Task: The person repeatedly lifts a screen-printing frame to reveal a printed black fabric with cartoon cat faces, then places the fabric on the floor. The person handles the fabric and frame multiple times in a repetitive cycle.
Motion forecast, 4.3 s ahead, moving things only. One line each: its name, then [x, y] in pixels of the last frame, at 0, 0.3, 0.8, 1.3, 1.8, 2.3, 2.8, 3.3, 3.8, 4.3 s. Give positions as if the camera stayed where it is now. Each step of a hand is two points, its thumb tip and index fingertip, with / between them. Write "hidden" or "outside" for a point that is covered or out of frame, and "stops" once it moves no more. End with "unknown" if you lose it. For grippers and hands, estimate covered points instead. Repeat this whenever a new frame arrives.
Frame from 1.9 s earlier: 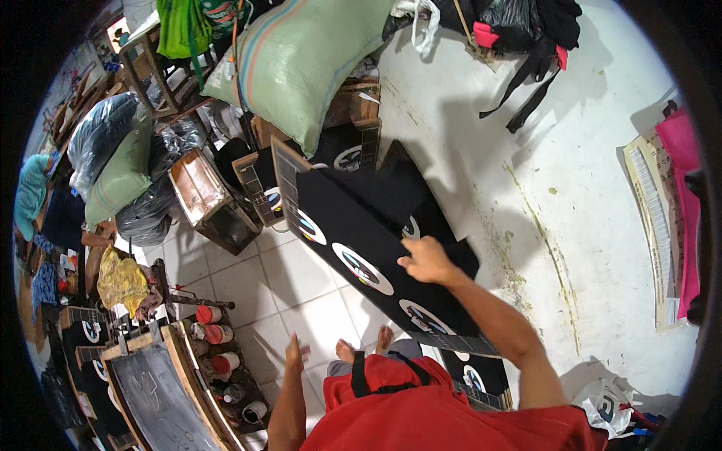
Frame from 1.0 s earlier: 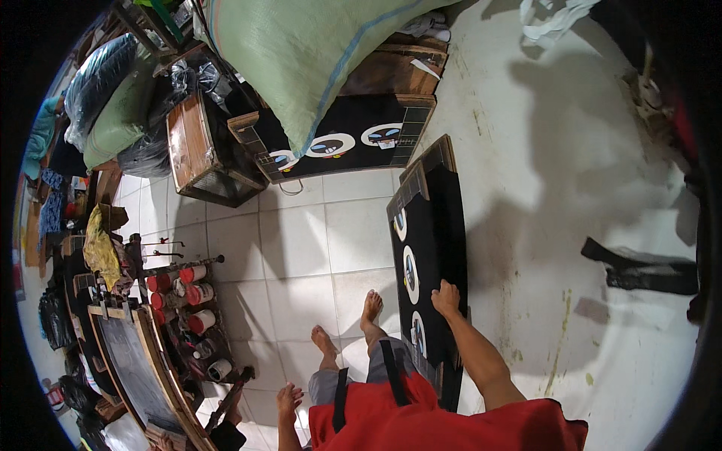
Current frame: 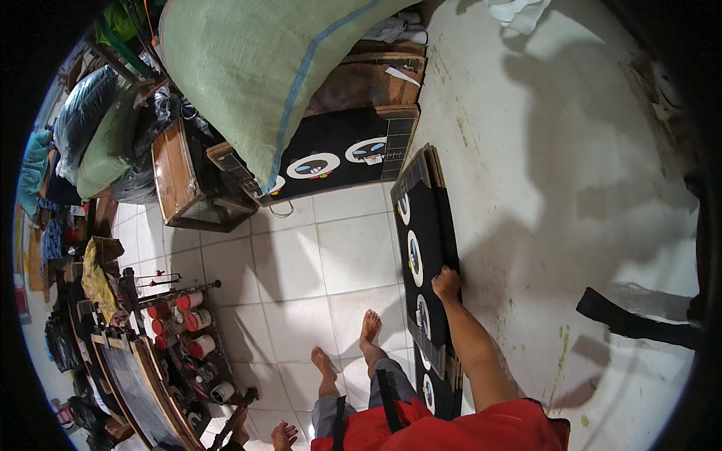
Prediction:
left hand: [280, 421]/[286, 424] [279, 422]/[285, 425] [280, 424]/[286, 425] [278, 408]/[283, 409] [254, 417]/[259, 416] [273, 428]/[280, 426] [296, 431]/[304, 428] [307, 437]/[313, 434] [243, 416]/[247, 413] [233, 403]/[236, 401]
right hand: [437, 278]/[443, 274] [438, 277]/[444, 274] [437, 277]/[446, 270] [403, 352]/[412, 340] [380, 424]/[389, 415] [378, 405]/[384, 399] [408, 394]/[413, 389] [387, 376]/[392, 377] [373, 362]/[373, 364] [359, 364]/[361, 362]

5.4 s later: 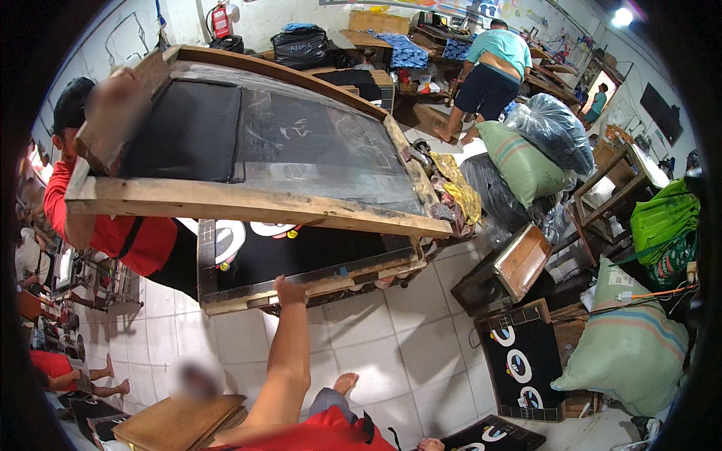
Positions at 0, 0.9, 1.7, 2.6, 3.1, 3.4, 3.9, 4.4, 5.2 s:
board with black cat-print fabric: [296, 246] [304, 350] [469, 431] outside outside outside outside outside outside
left hand: [288, 275]/[289, 275] [264, 430]/[256, 434] [350, 446]/[363, 440] [448, 401]/[462, 410] [479, 396]/[488, 401] [488, 398]/[494, 402] [489, 395]/[496, 402] [491, 396]/[494, 400] [475, 376]/[466, 382]
right hand: [422, 440]/[425, 439] [483, 408]/[474, 410] outside unknown

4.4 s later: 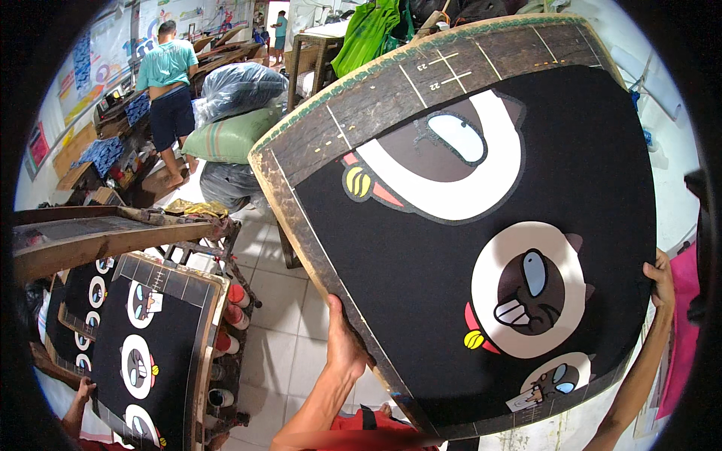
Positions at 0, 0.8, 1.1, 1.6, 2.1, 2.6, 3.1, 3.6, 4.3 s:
board with black cat-print fabric: [502, 254] [491, 279] [448, 345] [447, 416] [458, 440] [461, 438] [462, 438] [462, 437] [471, 434]
left hand: [329, 296]/[358, 290] [341, 294]/[352, 303] [314, 369]/[309, 377] [311, 432]/[309, 440] [340, 433]/[334, 439] [340, 440]/[334, 444] stops
right hand: [644, 267]/[638, 248] [605, 292]/[610, 261] [465, 365]/[468, 359] [450, 435]/[453, 431] outside outside outside outside [465, 449]/[471, 445]

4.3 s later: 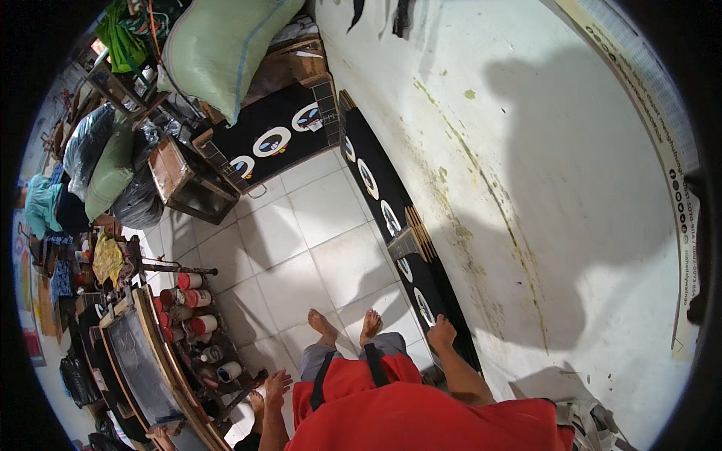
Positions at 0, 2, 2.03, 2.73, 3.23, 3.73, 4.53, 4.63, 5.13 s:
left hand: [283, 371]/[285, 373] [311, 332]/[318, 336] [311, 332]/[317, 336] [261, 332]/[267, 335] [268, 338]/[275, 340] [259, 334]/[266, 336] [268, 334]/[274, 335] [256, 336]/[262, 335] [171, 382]/[174, 378]
right hand: [434, 326]/[440, 319] [345, 224]/[346, 222] [345, 224]/[345, 222] [319, 241]/[321, 241] [322, 245]/[323, 246] [325, 245]/[327, 246] [322, 239]/[324, 239] [326, 238]/[327, 239] [323, 223]/[326, 223]

